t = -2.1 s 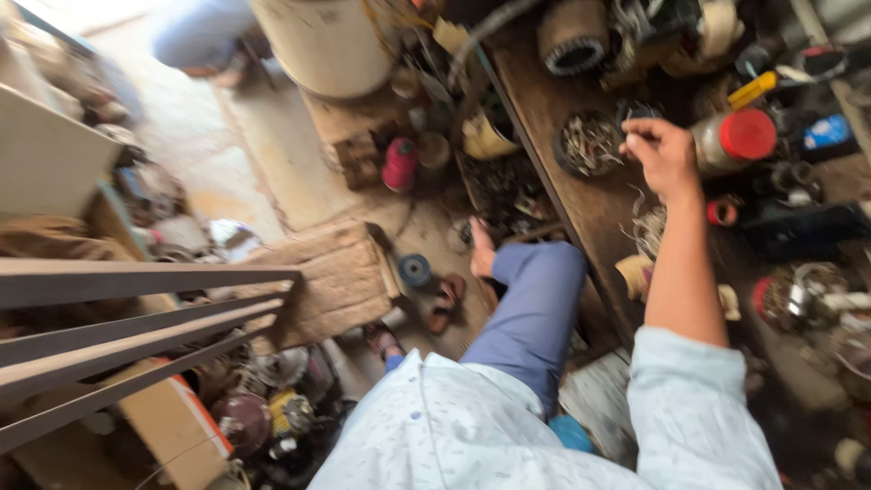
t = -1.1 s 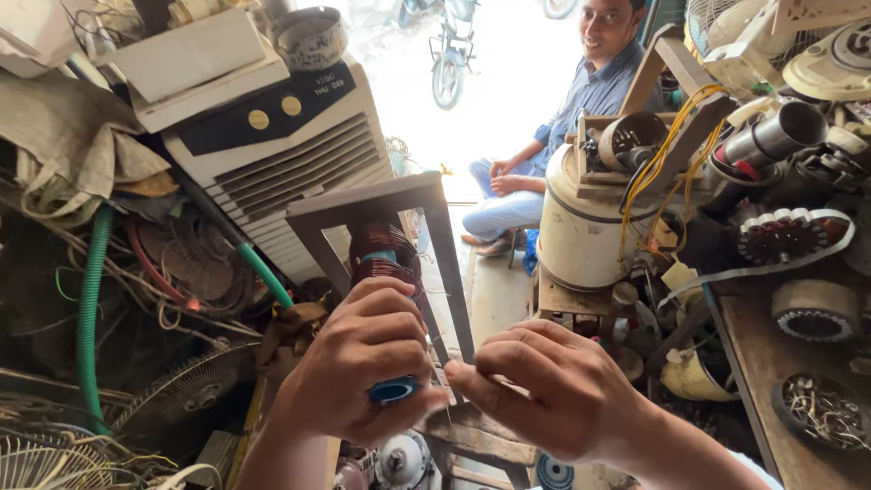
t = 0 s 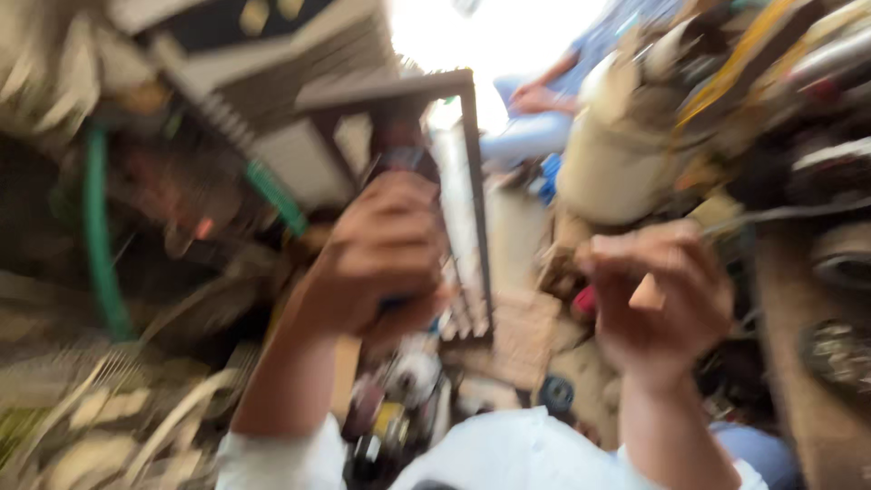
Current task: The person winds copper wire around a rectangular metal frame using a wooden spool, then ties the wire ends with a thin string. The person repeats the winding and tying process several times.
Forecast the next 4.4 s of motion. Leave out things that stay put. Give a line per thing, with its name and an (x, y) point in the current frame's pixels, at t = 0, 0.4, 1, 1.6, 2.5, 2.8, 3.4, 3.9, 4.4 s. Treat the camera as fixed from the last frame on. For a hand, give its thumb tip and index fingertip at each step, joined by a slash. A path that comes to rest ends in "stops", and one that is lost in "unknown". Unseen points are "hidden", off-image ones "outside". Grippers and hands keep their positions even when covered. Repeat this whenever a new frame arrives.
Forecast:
rectangular metal winding frame with blue pipes and copper coils: (401, 157) (406, 169) (400, 170) (388, 151) (389, 183) (382, 184) (390, 200) (402, 184) (410, 188)
short thin white string: hidden (461, 248) (441, 263) (515, 249) (441, 271) (444, 279) (450, 296) (491, 310) hidden
left hand: (460, 292)/(430, 291) (451, 276)/(425, 283) (449, 284)/(424, 287) (437, 312)/(443, 267) (404, 327)/(452, 269) (419, 332)/(467, 286) (431, 365)/(430, 350) (460, 329)/(469, 317) (466, 318)/(484, 306)
right hand: (580, 243)/(593, 254) (500, 250)/(504, 248) (452, 269)/(451, 264) (524, 245)/(534, 243) (435, 296)/(440, 282) (443, 301)/(427, 290) (457, 310)/(446, 292) (479, 331)/(487, 315) (495, 342)/(487, 337)

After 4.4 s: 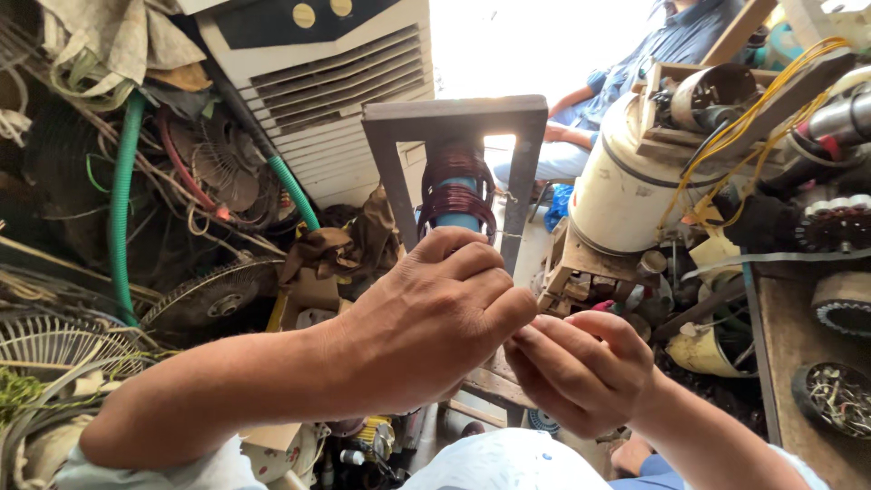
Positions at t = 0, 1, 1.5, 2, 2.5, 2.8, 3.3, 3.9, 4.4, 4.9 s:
rectangular metal winding frame with blue pipes and copper coils: (456, 197) (456, 204) (444, 207) (450, 203) (446, 208) (451, 205) (451, 204) (453, 204) (450, 216) (448, 220)
short thin white string: hidden hidden (505, 330) hidden hidden hidden hidden (542, 324) (513, 329) (511, 322)
left hand: (494, 322)/(514, 311) (496, 344)/(497, 336) (482, 347)/(481, 343) (502, 340)/(488, 333) (486, 342)/(477, 335) (510, 334)/(496, 328) (506, 339)/(493, 333) (506, 338)/(499, 333) (493, 364)/(489, 357) (487, 371)/(486, 362)
right hand: (514, 349)/(508, 342) (515, 367)/(500, 357) (482, 371)/(490, 353) (501, 367)/(490, 352) (482, 360)/(490, 346) (504, 356)/(505, 339) (512, 359)/(502, 343) (520, 354)/(513, 341) (510, 374)/(504, 357) (498, 385)/(506, 367)

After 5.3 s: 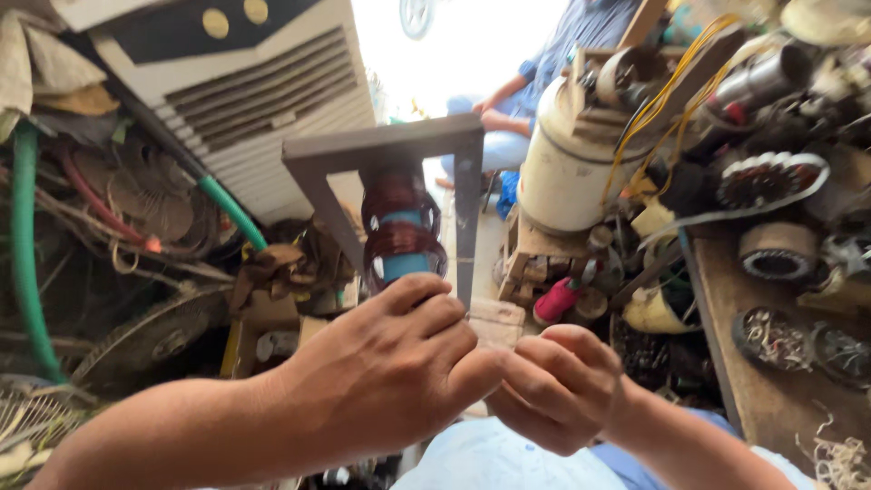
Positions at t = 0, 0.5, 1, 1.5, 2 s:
rectangular metal winding frame with blue pipes and copper coils: (400, 225) (400, 231) (384, 204) (313, 183) (376, 166)
left hand: (464, 372)/(462, 363) (488, 379)/(489, 367) (407, 462)/(487, 309) (408, 389)/(405, 266) (546, 229)/(491, 172)
right hand: (489, 380)/(490, 373) (489, 377)/(475, 380) (471, 348)/(462, 328) (442, 293)/(443, 275) (511, 191)/(506, 181)

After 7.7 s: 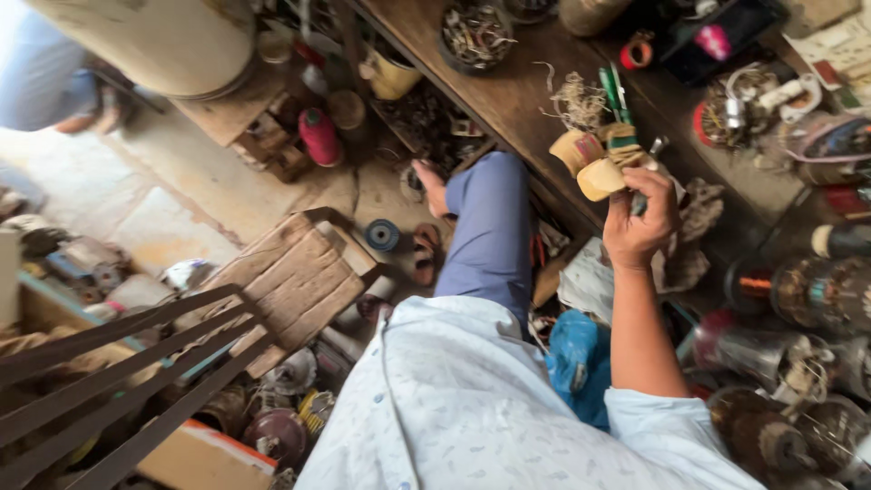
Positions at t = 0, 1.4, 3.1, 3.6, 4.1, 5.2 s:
curved tan spacer piece with red lining: hidden hidden (633, 170) (618, 187) hidden hidden
right hand: (616, 183)/(627, 179) outside (621, 181)/(648, 141) (630, 171)/(637, 162) (511, 117)/(524, 97) unknown

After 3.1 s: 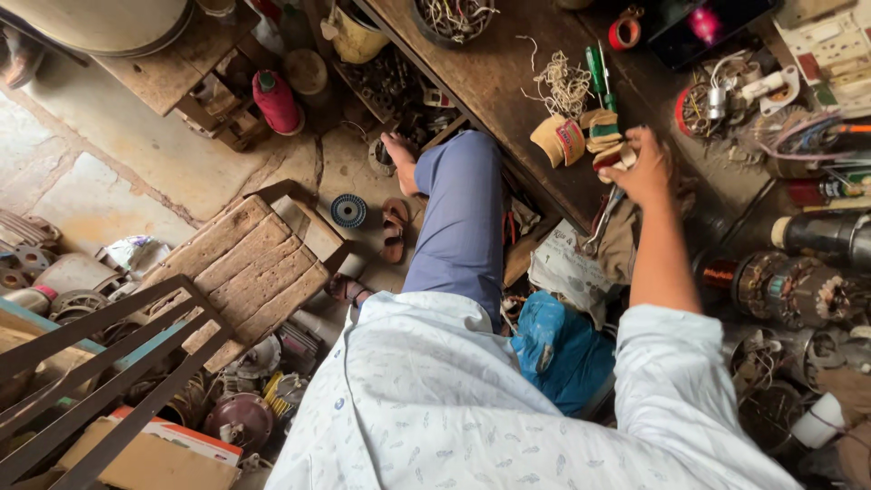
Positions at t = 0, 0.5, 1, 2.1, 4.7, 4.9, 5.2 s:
curved tan spacer piece with red lining: (612, 159) (596, 176) hidden hidden (584, 176) (582, 170) (464, 151)
right hand: (599, 169)/(629, 129) (609, 160)/(617, 151) (495, 113)/(511, 91) unknown

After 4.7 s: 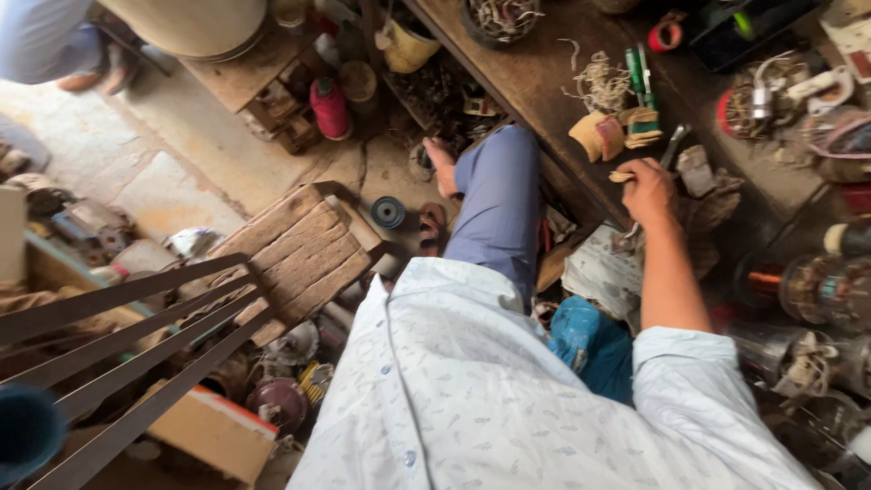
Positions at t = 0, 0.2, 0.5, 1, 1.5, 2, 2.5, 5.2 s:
curved tan spacer piece with red lining: (623, 176) (621, 169) (508, 142) (99, 209) (30, 222) (46, 214) (38, 249) (616, 185)
right hand: (629, 177)/(620, 167) (623, 173)/(616, 157) (508, 135)/(504, 124) (135, 187)/(83, 164) (52, 173)/outside (62, 229)/(3, 162) (77, 222)/outside (623, 173)/(631, 166)

